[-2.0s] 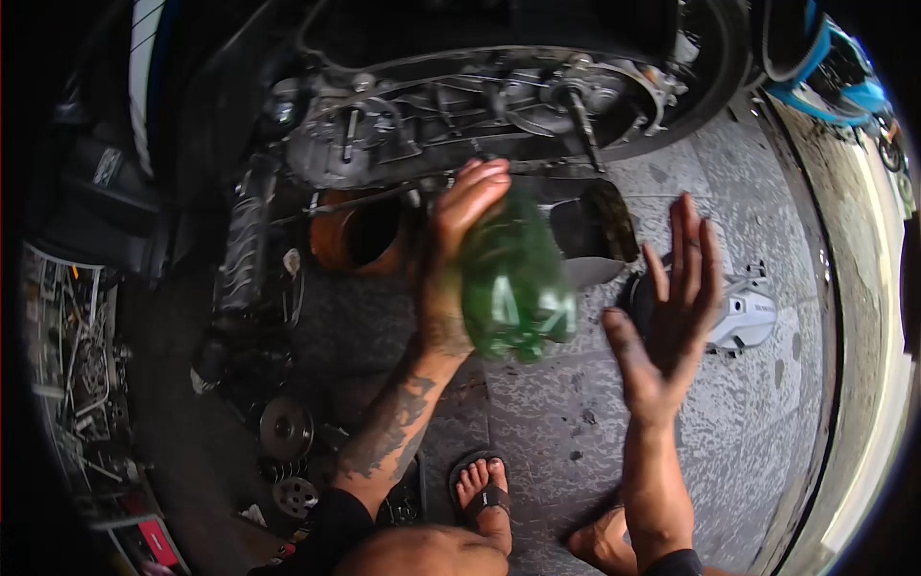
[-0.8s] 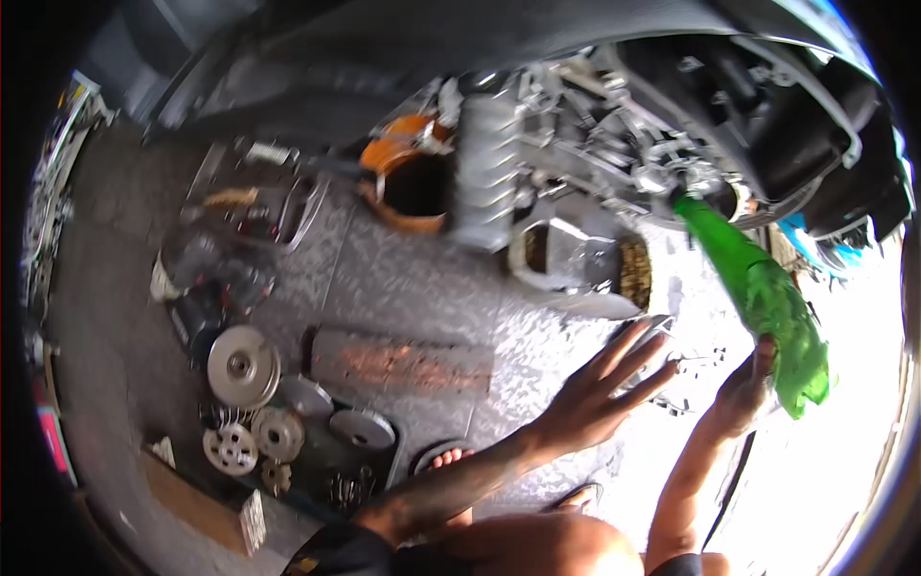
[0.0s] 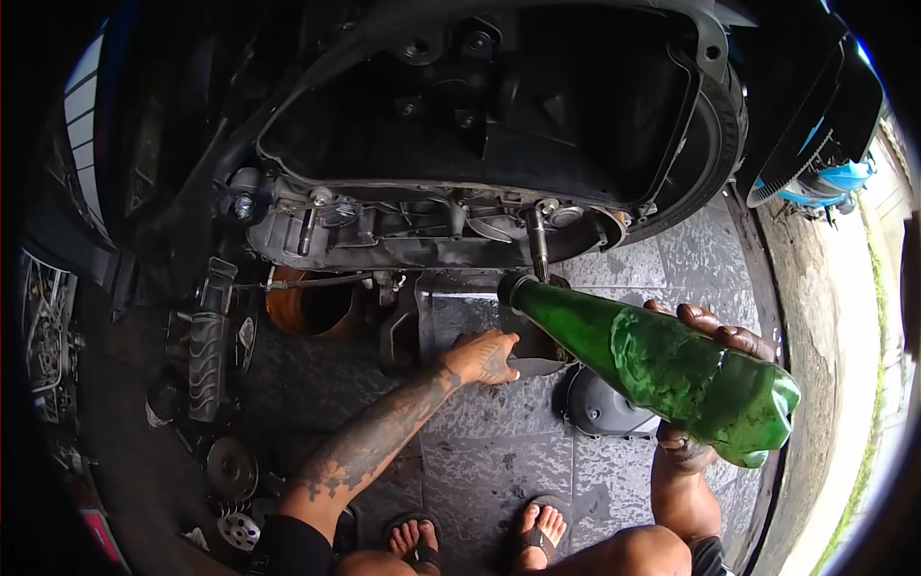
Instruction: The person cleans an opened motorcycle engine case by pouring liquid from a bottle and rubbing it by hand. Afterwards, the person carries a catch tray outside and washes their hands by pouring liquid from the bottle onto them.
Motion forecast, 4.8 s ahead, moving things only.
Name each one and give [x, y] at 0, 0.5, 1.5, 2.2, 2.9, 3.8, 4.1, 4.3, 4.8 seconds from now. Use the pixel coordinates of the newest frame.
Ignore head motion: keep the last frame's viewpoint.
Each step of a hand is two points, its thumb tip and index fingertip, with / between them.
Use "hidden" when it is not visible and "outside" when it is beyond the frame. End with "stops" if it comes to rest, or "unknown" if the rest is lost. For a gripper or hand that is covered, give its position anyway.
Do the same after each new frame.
green plastic bottle: [665, 364] [671, 346] [528, 389] [523, 320] [569, 356] [496, 355] [466, 344] [475, 355] [564, 341]
grey cut-open jerrycan catch tray: [478, 324] [468, 325] [460, 349] stops
left hand: [516, 369]/[514, 339] [517, 378]/[517, 365] [361, 301]/[333, 263] [362, 269]/[334, 230] [391, 298]/[375, 259] [355, 282]/[360, 266] [348, 284]/[343, 259] [350, 288]/[330, 259] [368, 252]/[336, 222]
right hand: [645, 459]/[729, 341] [700, 410]/[723, 310] [491, 413]/[553, 353] [490, 354]/[540, 292] [539, 386]/[609, 325] [433, 414]/[520, 298] [402, 396]/[469, 278] [437, 405]/[499, 288] [539, 367]/[600, 303]

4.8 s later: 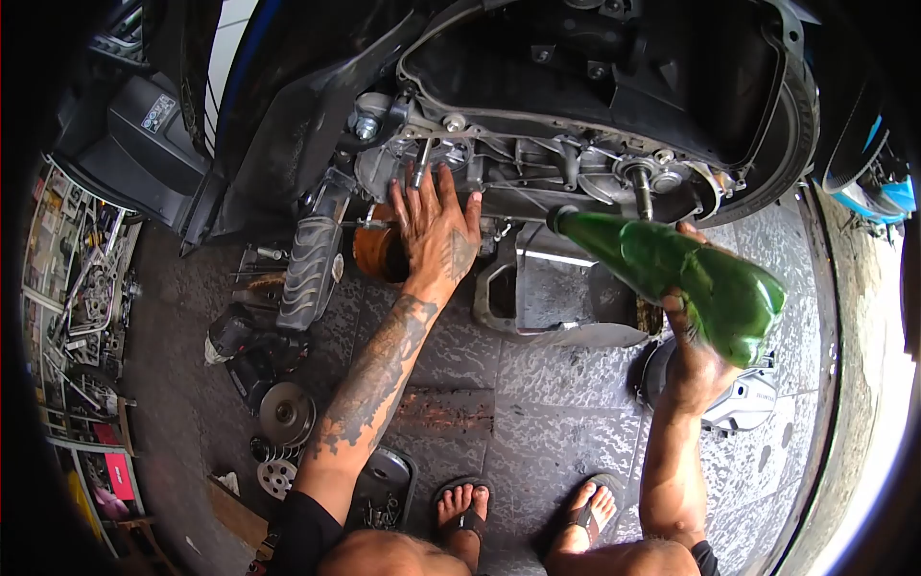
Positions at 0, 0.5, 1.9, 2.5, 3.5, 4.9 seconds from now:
green plastic bottle: [682, 275] [722, 315] hidden [726, 318] hidden [700, 293]
left hand: [477, 196]/[446, 165] [560, 244]/[533, 199] [611, 254]/[602, 205] [524, 249]/[514, 203] [485, 215]/[475, 177] [476, 232]/[466, 189]
right hand: [661, 296]/[711, 245] [699, 332]/[746, 298] unknown

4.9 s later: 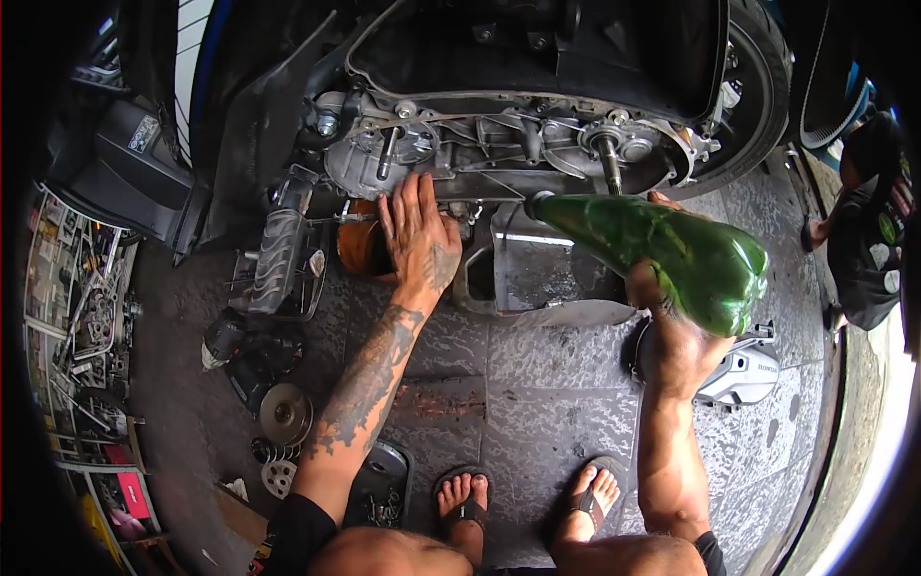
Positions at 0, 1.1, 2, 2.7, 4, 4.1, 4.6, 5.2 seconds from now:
green plastic bottle: [665, 249] [730, 288] [745, 278] [749, 282] [735, 292] [746, 295] [726, 260] [721, 240]
left hand: [447, 216]/[433, 175] [595, 238]/[610, 184] [568, 230]/[577, 185] [579, 261]/[600, 215] [476, 228]/[466, 177] [468, 229]/[465, 178] [476, 201]/[469, 146] [486, 189]/[474, 134]
right hand: [619, 277]/[682, 218] [711, 298]/[744, 271] [729, 286]/[762, 258] [736, 294]/[769, 265] [723, 315]/[767, 264] [734, 315]/[777, 270] [676, 289]/[746, 221] [702, 264]/[763, 196]

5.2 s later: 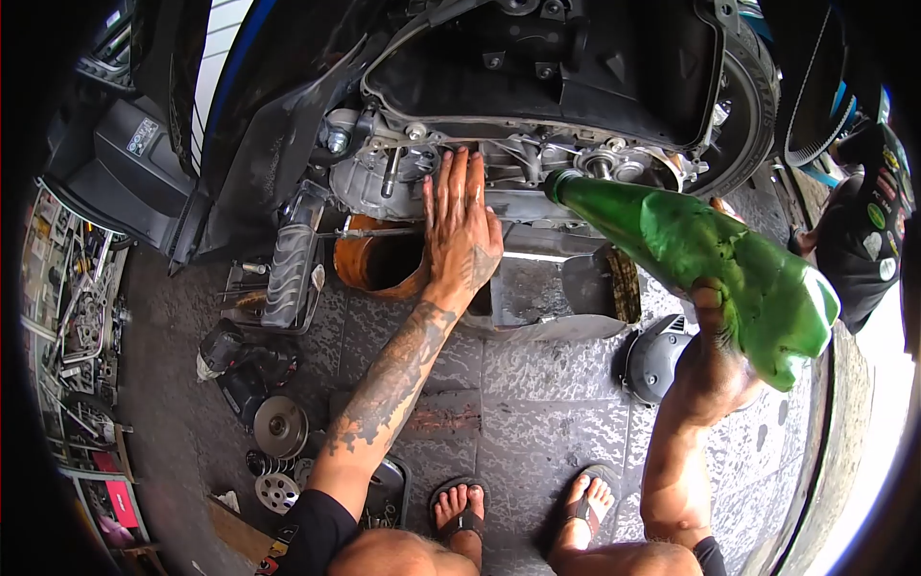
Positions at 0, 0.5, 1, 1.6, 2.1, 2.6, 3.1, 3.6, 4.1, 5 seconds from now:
green plastic bottle: [708, 259] [675, 245] [661, 247] [676, 254] [670, 251] [720, 265] [734, 274] [731, 276] [741, 280] [749, 293]
left hand: [486, 209]/[477, 156] [500, 185]/[464, 136] [493, 172]/[451, 136] [499, 178]/[476, 134] [513, 188]/[477, 141] [553, 181]/[545, 144] [551, 182]/[549, 141] [565, 197]/[567, 153] [564, 189]/[569, 151] [546, 196]/[550, 142]
right hand: [692, 280]/[746, 218] [640, 298]/[702, 251] [649, 274]/[699, 243] [672, 273]/[718, 233] [673, 275]/[721, 220] [710, 295]/[767, 230] [711, 298]/[757, 229] [706, 291]/[754, 244] [715, 295]/[762, 252] [719, 308]/[769, 271]

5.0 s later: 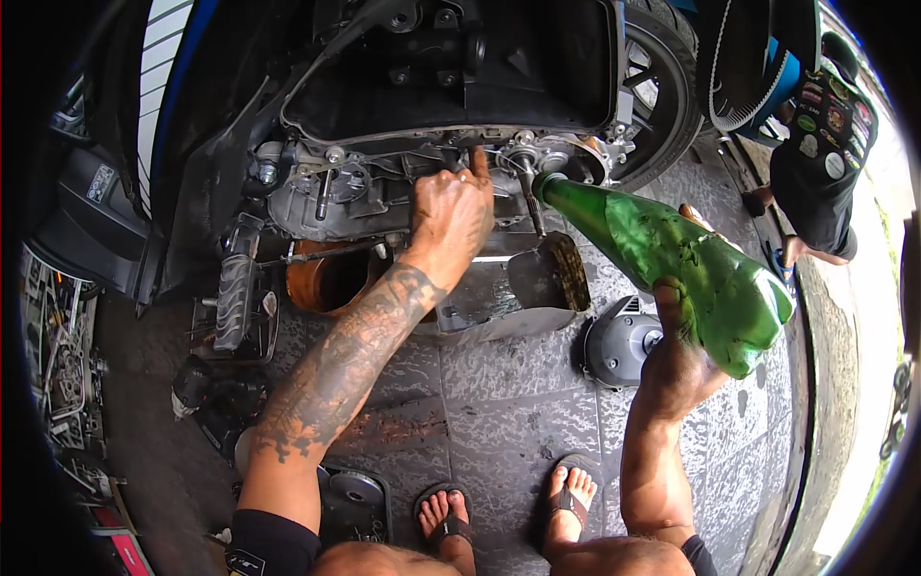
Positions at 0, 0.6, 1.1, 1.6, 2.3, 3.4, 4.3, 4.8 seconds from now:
green plastic bottle: [673, 261] [642, 265] [651, 270] [609, 271] [599, 263] [600, 259] [571, 252] [582, 258]
left hand: [471, 199]/[469, 145] [487, 238]/[471, 169] [484, 237]/[467, 190] [493, 251]/[466, 190] [473, 249]/[443, 189] [481, 232]/[434, 188] [463, 239]/[464, 186] [450, 240]/[423, 193]
right hand: [642, 280]/[694, 235] [605, 293]/[671, 244] [618, 288]/[669, 248] [568, 296]/[622, 248] [575, 282]/[625, 236] [585, 275]/[623, 244] [561, 267]/[602, 229] [557, 279]/[607, 244]

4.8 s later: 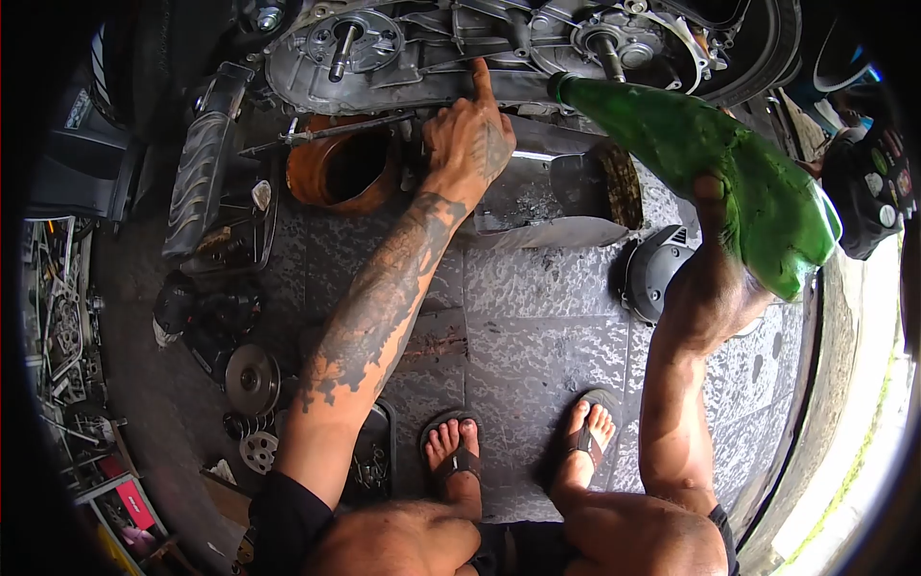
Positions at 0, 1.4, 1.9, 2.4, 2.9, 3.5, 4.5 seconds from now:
green plastic bottle: [717, 161] [725, 156] [711, 148] [705, 135] [702, 120] [689, 166] [815, 232]
left hand: [500, 122]/[470, 64] [427, 80]/[422, 19] [419, 94]/[406, 32] [442, 100]/[416, 45] [411, 73]/[387, 30] [532, 104]/[510, 93] [638, 94]/[610, 85]
right hand: [686, 180]/[742, 154] [667, 172]/[749, 116] [657, 171]/[730, 115] [612, 155]/[709, 82] [649, 161]/[746, 85] [659, 223]/[744, 124] [878, 272]/[836, 199]

